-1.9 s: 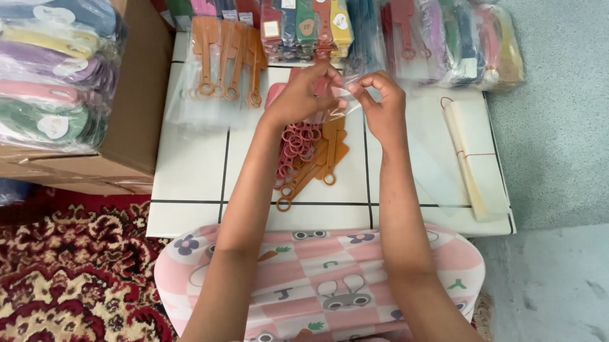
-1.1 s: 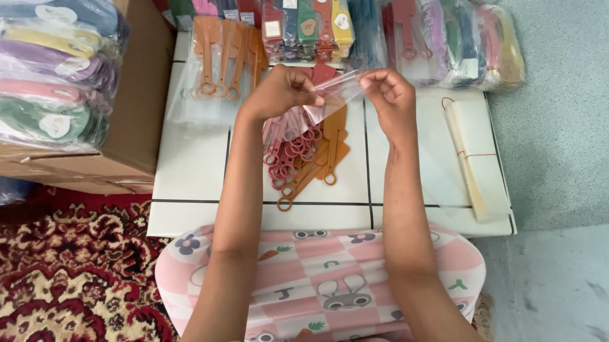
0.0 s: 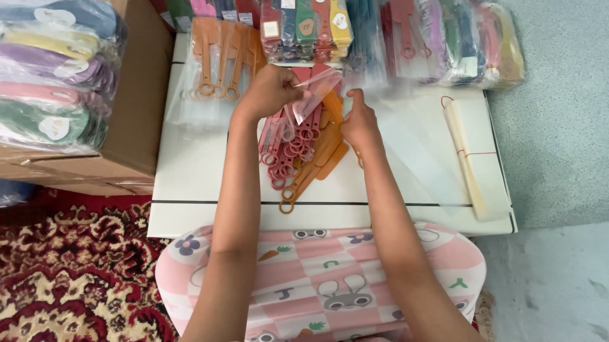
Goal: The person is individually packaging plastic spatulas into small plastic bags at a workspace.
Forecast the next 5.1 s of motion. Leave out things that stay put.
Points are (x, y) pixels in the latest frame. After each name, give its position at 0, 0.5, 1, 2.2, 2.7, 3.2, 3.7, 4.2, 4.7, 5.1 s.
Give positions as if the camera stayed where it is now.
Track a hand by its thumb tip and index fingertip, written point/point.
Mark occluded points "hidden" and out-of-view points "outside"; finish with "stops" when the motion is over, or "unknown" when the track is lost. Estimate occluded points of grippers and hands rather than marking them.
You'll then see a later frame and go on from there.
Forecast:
clear plastic bag: (303, 106) (294, 92) (305, 95) (307, 104) (307, 113) (311, 104) (302, 108) (303, 100) (321, 92) (308, 95)
orange plastic spatula: (343, 123) (366, 82) (411, 64) (407, 67) (373, 75) (369, 76) (356, 87) (344, 89) (328, 90) (301, 96)
left hand: (303, 99)/(301, 97) (288, 76)/(273, 85) (312, 83)/(290, 94) (314, 98)/(305, 103) (327, 96)/(314, 94) (343, 109)/(334, 80) (342, 111)/(342, 78) (346, 127)/(346, 59) (335, 103)/(330, 77) (336, 101)/(333, 78)
right hand: (348, 125)/(350, 97) (369, 94)/(363, 74) (397, 71)/(390, 67) (417, 63)/(413, 77) (378, 71)/(379, 78) (373, 71)/(378, 85) (390, 73)/(418, 63) (392, 73)/(405, 77) (395, 72)/(394, 79) (382, 68)/(363, 81)

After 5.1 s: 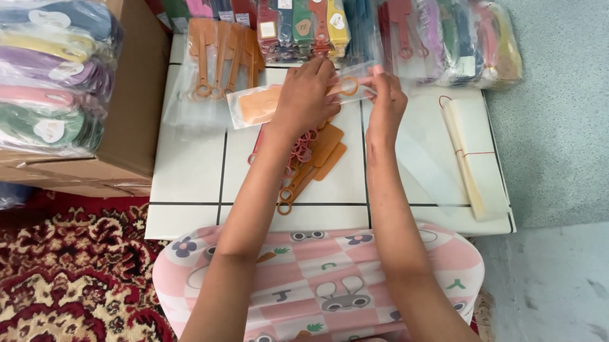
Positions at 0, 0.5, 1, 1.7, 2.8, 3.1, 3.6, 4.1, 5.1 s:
clear plastic bag: (304, 96) (301, 99) (301, 89) (316, 82) (213, 68) (213, 68) (213, 69) (199, 75) (199, 75)
orange plastic spatula: (297, 98) (289, 100) (286, 94) (318, 72) (211, 54) (211, 54) (209, 54) (201, 55) (201, 55)
clear plastic bag: hidden hidden hidden hidden (404, 146) (401, 143) (381, 132) (350, 109) (315, 69)
left hand: (333, 102)/(329, 80) (330, 108)/(330, 85) (335, 94)/(325, 71) (300, 71)/(303, 70) (235, 87)/(227, 65) (235, 94)/(237, 68) (243, 77)/(237, 57) (332, 88)/(333, 70) (244, 47)/(247, 37)
right hand: (378, 70)/(360, 82) (370, 68)/(357, 76) (345, 85)/(387, 53) (321, 109)/(318, 104) (373, 123)/(373, 116) (374, 123)/(374, 115) (375, 104)/(368, 104) (358, 89)/(357, 88) (367, 84)/(370, 78)

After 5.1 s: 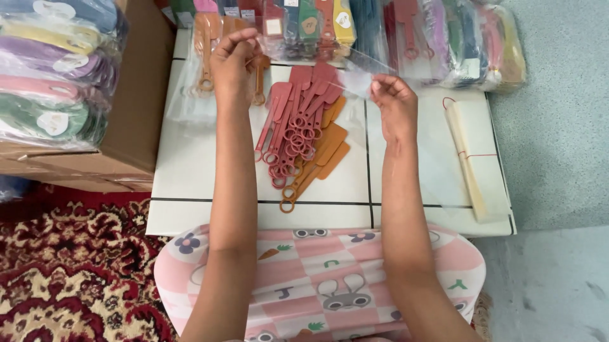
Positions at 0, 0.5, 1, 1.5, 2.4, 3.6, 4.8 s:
clear plastic bag: (322, 66) (325, 68) (323, 67) (321, 64) (297, 93) (281, 107) (287, 95)
orange plastic spatula: (326, 121) (326, 121) (326, 121) (326, 121) (326, 121) (337, 129) (420, 67)
orange plastic spatula: hidden hidden hidden hidden (318, 154) (334, 141) (336, 139)
left hand: (251, 42)/(254, 32) (259, 46)/(259, 48) (256, 41)/(254, 51) (253, 37)/(236, 62) (337, 80)/(341, 74) (307, 97)/(309, 98) (303, 72)/(306, 78)
right hand: (373, 83)/(376, 78) (388, 74)/(387, 72) (392, 71)/(389, 77) (395, 69)/(388, 80) (369, 74)/(362, 92) (346, 114)/(352, 95) (399, 71)/(406, 73)

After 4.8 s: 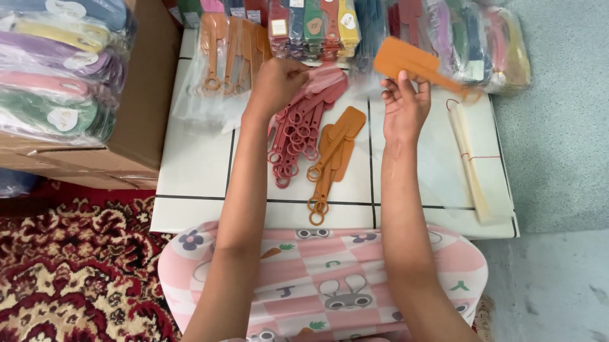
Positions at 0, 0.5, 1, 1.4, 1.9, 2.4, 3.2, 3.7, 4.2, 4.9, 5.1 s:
clear plastic bag: (290, 97) (296, 102) (310, 100) (312, 98) (309, 98) (296, 108) (304, 111) (306, 111) (301, 112) (301, 115) (309, 98)
orange plastic spatula: (423, 70) (394, 75) (408, 66) (409, 66) (401, 63) (393, 68) (388, 69) (383, 86) (372, 88) (359, 92) (365, 88)
left hand: (307, 74)/(310, 80) (328, 86)/(335, 78) (339, 72)/(337, 77) (335, 69)/(333, 75) (331, 66)/(332, 73) (337, 75)/(331, 84) (346, 103)/(342, 68) (339, 113)/(341, 80) (347, 114)/(345, 83) (357, 114)/(356, 47) (335, 117)/(325, 69)
right hand: (402, 73)/(409, 75) (370, 79)/(377, 71) (385, 75)/(392, 75) (385, 75)/(394, 75) (375, 78)/(383, 78) (367, 82)/(372, 80) (361, 87)/(364, 94) (435, 72)/(443, 71) (424, 76)/(436, 79) (407, 74)/(417, 75) (416, 76)/(426, 80)

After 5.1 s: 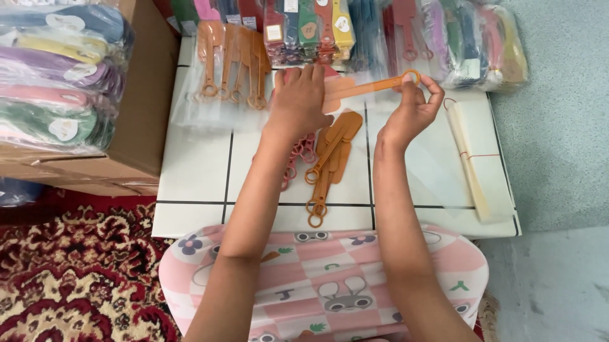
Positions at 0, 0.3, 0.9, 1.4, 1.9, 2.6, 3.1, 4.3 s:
clear plastic bag: (304, 103) (319, 98) (301, 100) (309, 90) (313, 78) (221, 64) (217, 70) (213, 72)
orange plastic spatula: (360, 90) (344, 91) (291, 102) (292, 96) (305, 66) (219, 42) (214, 54) (210, 55)
left hand: (332, 120)/(319, 73) (334, 116)/(322, 84) (331, 113)/(327, 85) (321, 91)/(328, 73) (304, 46)/(299, 55) (232, 72)/(238, 65) (227, 95)/(238, 79) (228, 93)/(228, 61)
right hand: (409, 77)/(420, 81) (408, 77)/(408, 77) (384, 74)/(368, 72) (353, 88)/(377, 74) (344, 94)/(342, 88) (377, 132)/(372, 117) (377, 126)/(381, 116) (377, 126)/(374, 118)

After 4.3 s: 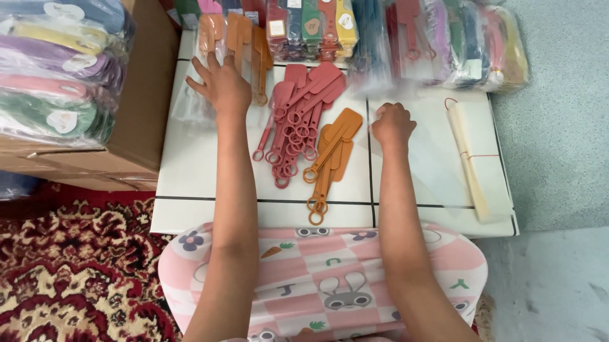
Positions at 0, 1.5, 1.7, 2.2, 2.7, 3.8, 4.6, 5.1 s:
clear plastic bag: (411, 147) (317, 84) (308, 69) (324, 61) (328, 68) (326, 70) (324, 71) (313, 87)
left hand: (230, 89)/(231, 56) (265, 38)/(268, 37) (241, 35)/(245, 37) (271, 43)/(270, 34) (265, 40)/(264, 42) (270, 42)/(246, 67) (254, 38)/(241, 68) (345, 76)/(341, 60)
right hand: (379, 125)/(376, 117) (346, 122)/(344, 113) (360, 103)/(363, 95) (390, 77)/(390, 75) (394, 74)/(393, 83) (392, 74)/(390, 86) (398, 73)/(394, 83) (385, 74)/(381, 90)

